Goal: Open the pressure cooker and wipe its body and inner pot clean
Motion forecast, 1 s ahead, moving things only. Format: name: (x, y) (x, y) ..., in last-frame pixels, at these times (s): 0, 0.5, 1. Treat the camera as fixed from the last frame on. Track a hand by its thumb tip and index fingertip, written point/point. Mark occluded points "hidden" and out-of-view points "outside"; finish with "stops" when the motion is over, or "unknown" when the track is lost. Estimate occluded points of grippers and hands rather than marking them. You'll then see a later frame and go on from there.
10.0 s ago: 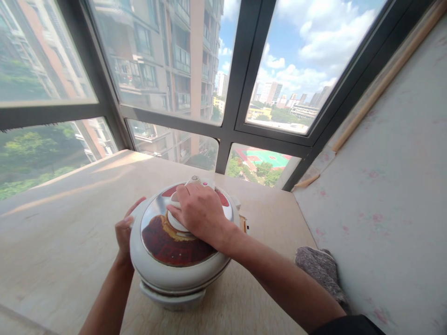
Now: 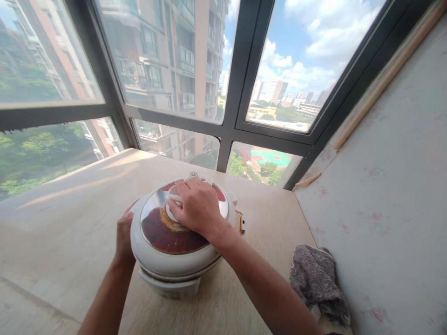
right hand: (170, 200)/(177, 192) (161, 205)/(176, 191) (166, 205)/(172, 191)

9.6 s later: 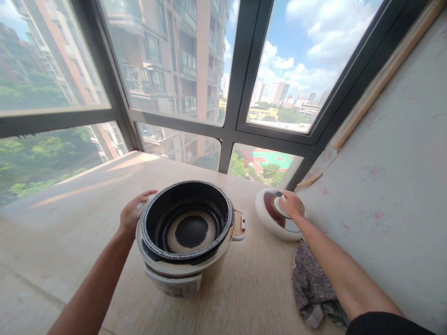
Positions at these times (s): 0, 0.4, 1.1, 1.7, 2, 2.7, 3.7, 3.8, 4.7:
right hand: (281, 199)/(281, 193) (279, 200)/(278, 196) (277, 201)/(277, 197) (269, 207)/(267, 201) (248, 219)/(245, 212) (236, 239)/(232, 236) (243, 241)/(238, 239) (244, 241)/(238, 239) (243, 242)/(238, 243)

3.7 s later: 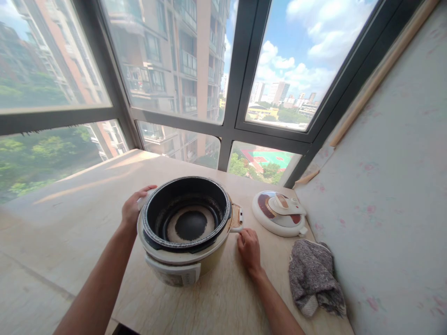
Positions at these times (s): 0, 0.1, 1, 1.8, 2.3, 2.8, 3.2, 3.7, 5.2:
left hand: (148, 193)/(153, 192) (148, 193)/(153, 191) (148, 194)/(154, 189) (146, 194)/(154, 187) (145, 194)/(153, 187) (146, 195)/(154, 187) (146, 196)/(154, 187) (143, 196)/(152, 188) (141, 215)/(144, 205)
right hand: (241, 235)/(236, 234) (242, 236)/(237, 234) (241, 237)/(236, 237) (240, 238)/(235, 237) (240, 238)/(235, 238) (240, 237)/(235, 238) (243, 239)/(240, 237) (258, 227)/(255, 224) (233, 232)/(225, 218)

